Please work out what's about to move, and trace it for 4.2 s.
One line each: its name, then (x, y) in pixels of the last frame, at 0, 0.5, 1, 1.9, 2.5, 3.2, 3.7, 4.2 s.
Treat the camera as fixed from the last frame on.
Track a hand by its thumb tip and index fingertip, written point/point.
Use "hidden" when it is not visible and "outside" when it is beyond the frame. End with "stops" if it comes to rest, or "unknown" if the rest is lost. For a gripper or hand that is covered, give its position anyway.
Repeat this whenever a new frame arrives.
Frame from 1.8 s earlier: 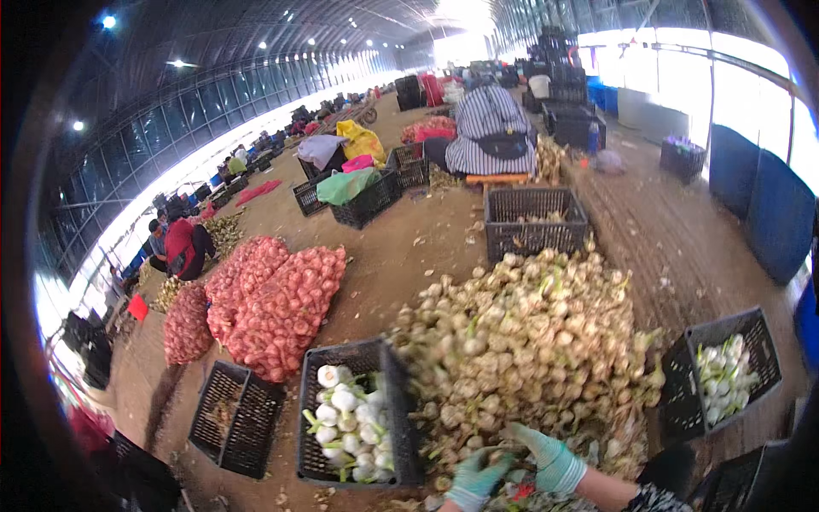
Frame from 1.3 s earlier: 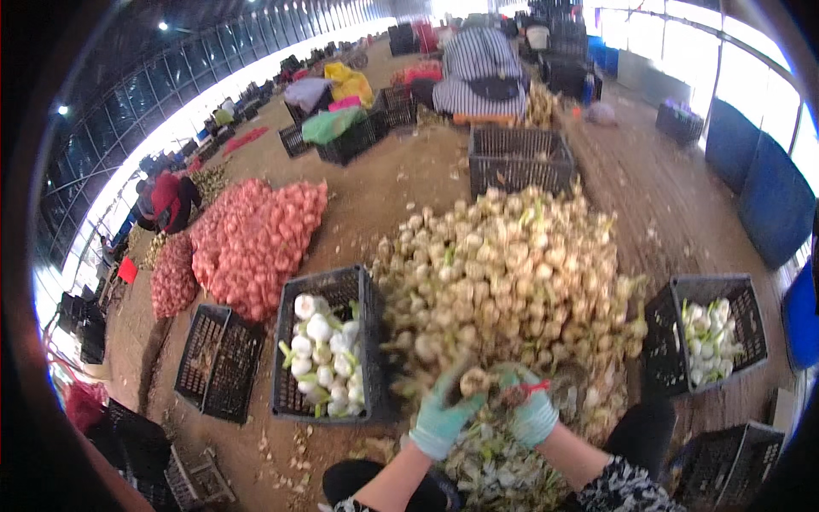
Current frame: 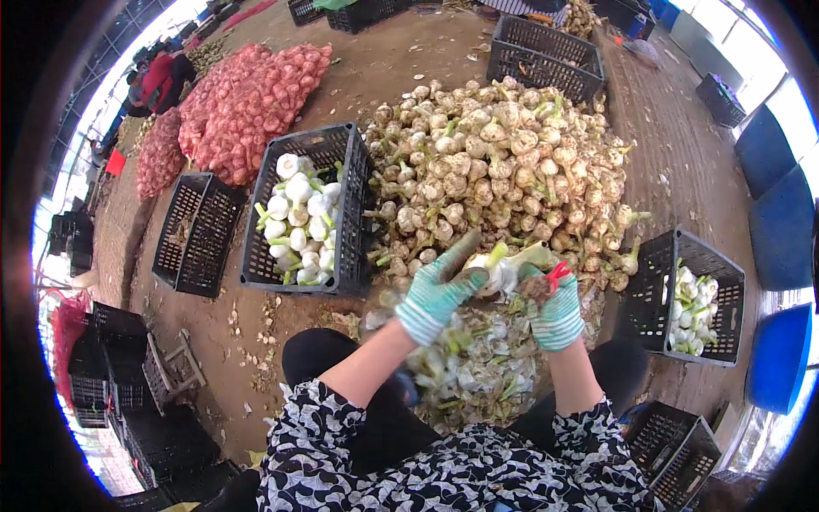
garlic bulb with short stem: (480, 273) (479, 280) (497, 295) (489, 284) (444, 294) (678, 279) hidden hidden
left hand: (485, 276)/(476, 241) (483, 301)/(478, 245) (498, 317)/(497, 265) (480, 301)/(486, 251) (432, 243)/(458, 235) (423, 229)/(427, 213) (422, 244)/(423, 230) (462, 269)/(467, 250)
right hand: (559, 271)/(543, 270) (514, 328)/(497, 305) (522, 290)/(513, 285) (533, 264)/(522, 266) (500, 331)/(499, 318) (649, 261)/(634, 240) (517, 212)/(515, 211) (537, 275)/(530, 257)

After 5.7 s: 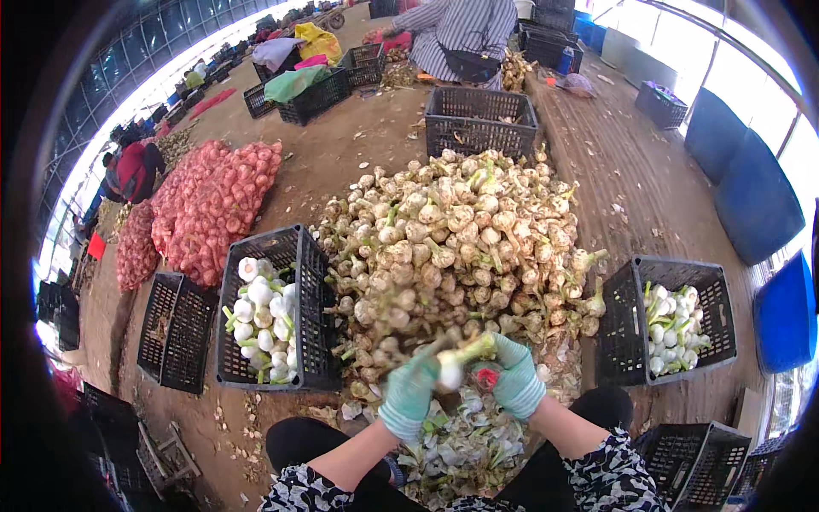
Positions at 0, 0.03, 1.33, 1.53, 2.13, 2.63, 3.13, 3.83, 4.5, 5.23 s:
garlic bulb with long green stem: (452, 370) (448, 368) (439, 369) (437, 360) (439, 387) (416, 363) (404, 392) (397, 384) (401, 392) (403, 394)
left hand: (447, 369)/(440, 342) (440, 363)/(442, 342) (432, 369)/(437, 355) (446, 368)/(434, 345) (457, 423)/(448, 354) (409, 375)/(421, 339) (395, 361)/(413, 353) (385, 353)/(391, 353) (385, 350)/(393, 354) (384, 358)/(388, 364)
right hand: (472, 368)/(471, 344) (470, 369)/(470, 342) (463, 375)/(465, 351) (466, 364)/(469, 349) (479, 349)/(474, 336) (476, 405)/(462, 381) (447, 378)/(438, 363) (431, 375)/(419, 375) (445, 380)/(440, 368) (458, 382)/(451, 373)

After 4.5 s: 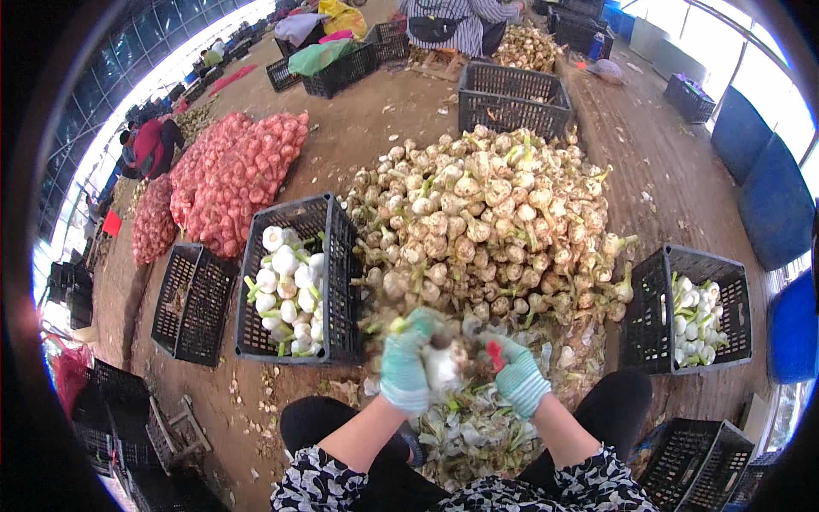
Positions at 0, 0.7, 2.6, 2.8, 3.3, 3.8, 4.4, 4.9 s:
garlic bulb with long green stem: (443, 366) (445, 368) (476, 383) (474, 368) (503, 390) (503, 387) (504, 393) (529, 356)
left hand: (428, 321)/(437, 326) (427, 330)/(430, 336) (469, 366)/(464, 359) (468, 371)/(468, 358) (484, 390)/(486, 372) (487, 396)/(487, 375) (498, 409)/(499, 390) (360, 437)/(367, 405)
right hand: (483, 355)/(478, 343) (494, 359)/(487, 348) (551, 395)/(538, 384) (635, 448)/(622, 444) (643, 355)/(632, 349) (512, 382)/(490, 366) (526, 374)/(512, 371) (557, 340)/(533, 342)

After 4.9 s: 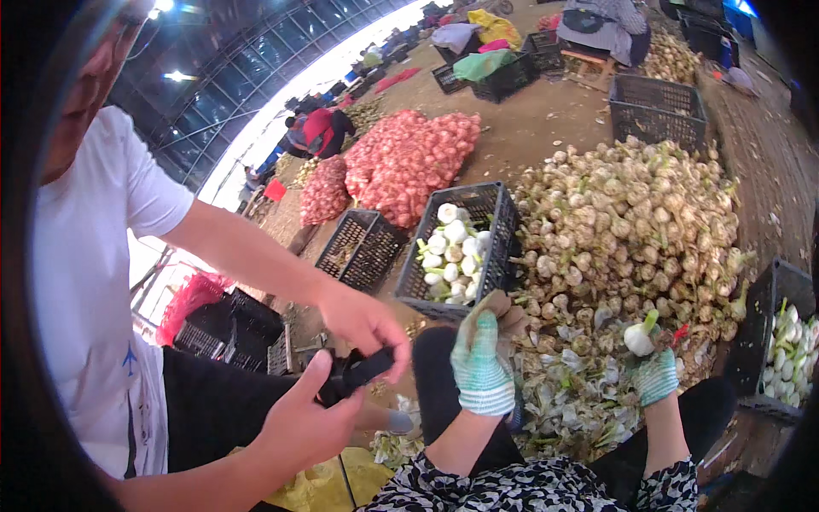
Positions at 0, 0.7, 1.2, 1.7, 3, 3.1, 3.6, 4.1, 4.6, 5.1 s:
left hand: (489, 317)/(501, 304) (426, 387)/(417, 372) (415, 400)/(399, 382) (410, 358)/(411, 352) (496, 251)/(497, 252) (500, 260)/(503, 261) (468, 374)/(487, 371) (478, 392)/(490, 386) (495, 248)/(507, 251) (569, 316)/(575, 307)
right hand: (664, 327)/(645, 327) (650, 328)/(638, 329) (652, 329)/(640, 331) (649, 331)/(638, 331) (646, 329)/(635, 327) (645, 330)/(635, 327) (649, 330)/(637, 330) (649, 332)/(635, 329) (648, 332)/(634, 331) (671, 335)/(656, 332)

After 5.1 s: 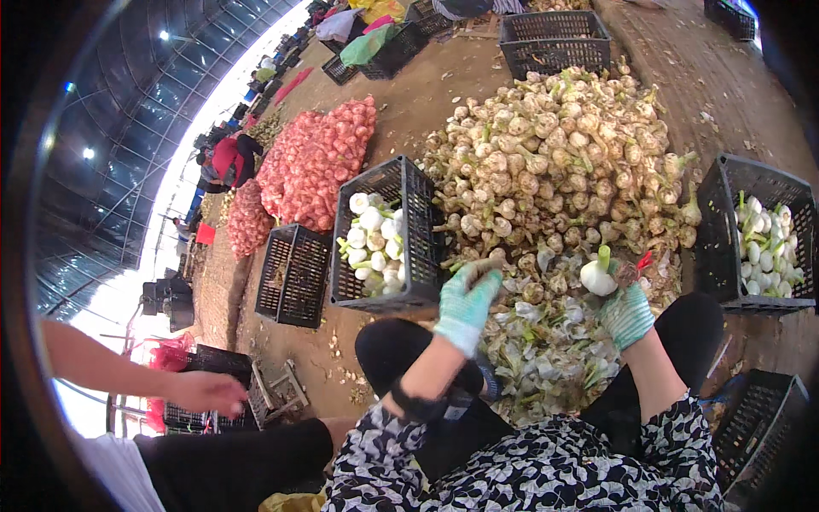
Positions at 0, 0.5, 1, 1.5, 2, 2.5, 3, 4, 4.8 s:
garlic bulb with long green stem: (598, 276) (626, 262) (638, 256) (622, 265) (589, 290) (573, 288) (570, 298) (582, 316) (574, 307)
left hand: (494, 275)/(499, 264) (574, 344)/(581, 335) (591, 380)/(599, 372) (583, 321)/(582, 300) (576, 287)/(587, 268) (576, 302)/(578, 278) (571, 311)/(576, 288) (584, 321)/(577, 327) (573, 309)/(580, 309)
right hand: (622, 262)/(604, 262) (653, 251)/(636, 242) (657, 254)/(646, 241) (650, 259)/(629, 242) (618, 277)/(597, 273) (578, 374)/(599, 322) (626, 352)/(623, 339) (624, 358)/(629, 337) (693, 428)/(700, 402)

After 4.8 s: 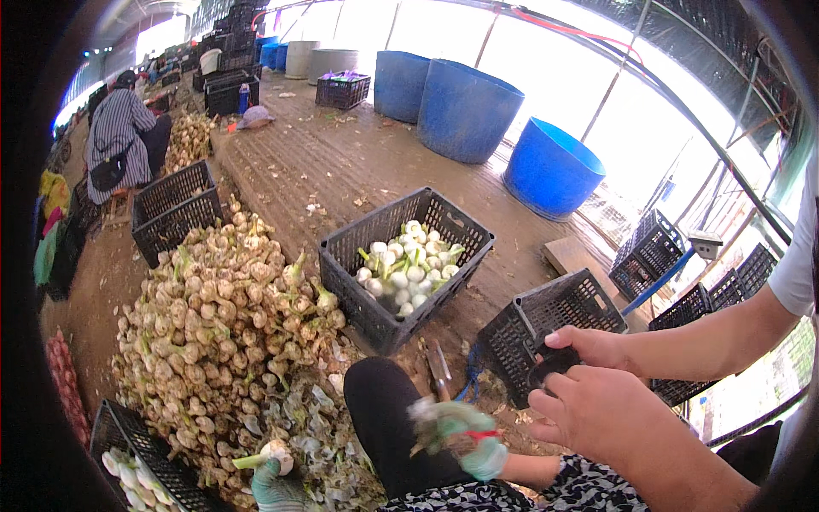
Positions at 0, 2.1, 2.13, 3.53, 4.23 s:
garlic bulb with long green stem: (275, 456) (281, 455) (281, 455) (292, 456) (296, 452)
left hand: (274, 458)/(281, 453) (282, 459)/(277, 441) (282, 459)/(277, 441) (297, 461)/(286, 442) (296, 456)/(287, 441)
right hand: (436, 437)/(419, 423) (544, 443)/(555, 446) (539, 446)/(551, 448) (398, 296)/(377, 265) (566, 362)/(542, 325)

